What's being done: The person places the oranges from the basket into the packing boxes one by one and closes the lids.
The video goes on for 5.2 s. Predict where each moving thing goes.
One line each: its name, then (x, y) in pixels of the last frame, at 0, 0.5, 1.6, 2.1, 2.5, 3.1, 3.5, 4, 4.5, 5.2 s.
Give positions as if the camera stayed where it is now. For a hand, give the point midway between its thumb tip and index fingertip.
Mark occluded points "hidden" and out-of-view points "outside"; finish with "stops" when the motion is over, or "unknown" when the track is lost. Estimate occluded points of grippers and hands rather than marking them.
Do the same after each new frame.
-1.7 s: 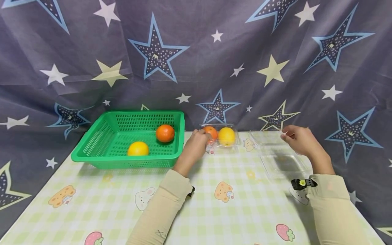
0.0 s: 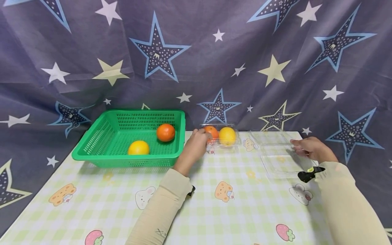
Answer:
clear plastic clamshell box: (284, 152) (284, 151) (285, 146) (283, 145) (282, 145) (277, 145) (271, 146) (261, 147) (248, 149) (237, 148)

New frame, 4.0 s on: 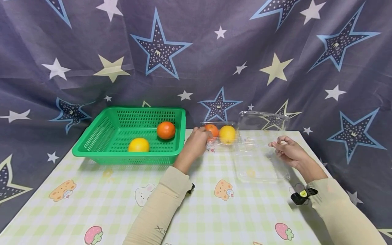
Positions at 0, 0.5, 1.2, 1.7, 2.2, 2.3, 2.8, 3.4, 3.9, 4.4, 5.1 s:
clear plastic clamshell box: (262, 146) (249, 147) (237, 146) (235, 146) (234, 147) (233, 147) (232, 148) stops
left hand: (203, 139) (203, 139) (202, 139) (201, 139) (200, 139) (200, 139) (196, 136) (187, 123) (169, 122) (170, 126) (170, 132)
right hand: (269, 142) (258, 142) (248, 141) (247, 141) (246, 143) (246, 143) (245, 143) stops

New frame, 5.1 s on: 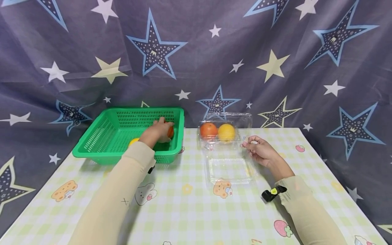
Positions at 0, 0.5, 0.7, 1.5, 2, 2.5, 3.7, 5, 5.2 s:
red-orange orange: (166, 131) (164, 135) (164, 136) (164, 132) (165, 124) (172, 121) (203, 141) (222, 159) (222, 160)
left hand: (168, 132) (165, 137) (165, 137) (165, 132) (168, 126) (176, 124) (204, 144) (224, 161) (223, 162)

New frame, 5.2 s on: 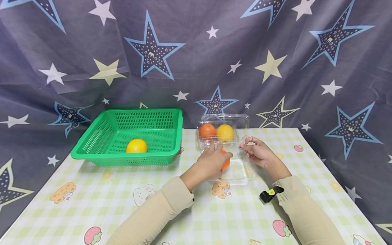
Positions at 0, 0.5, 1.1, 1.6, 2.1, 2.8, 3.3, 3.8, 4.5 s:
left hand: (221, 162) (223, 164) (222, 162) (211, 151) (193, 143) (170, 134) (152, 134) (144, 140) (143, 145)

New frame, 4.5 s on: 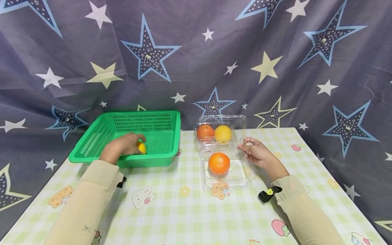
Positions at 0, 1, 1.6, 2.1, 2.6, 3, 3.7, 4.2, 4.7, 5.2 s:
yellow orange: (137, 148) (141, 139) (151, 132) (163, 129) (178, 131) (193, 135) (216, 143) (233, 151) (240, 158) (238, 161)
left hand: (141, 148) (146, 139) (156, 133) (167, 130) (184, 133) (199, 137) (222, 145) (237, 153) (242, 160) (242, 161)

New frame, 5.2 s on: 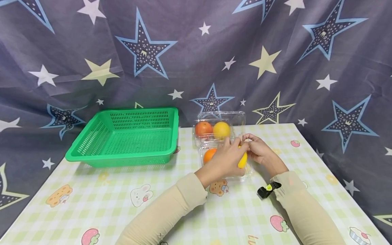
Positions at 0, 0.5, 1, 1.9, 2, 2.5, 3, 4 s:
left hand: (240, 159) (239, 161) (239, 161) (232, 146) (230, 142) (213, 123) (201, 117) (202, 120)

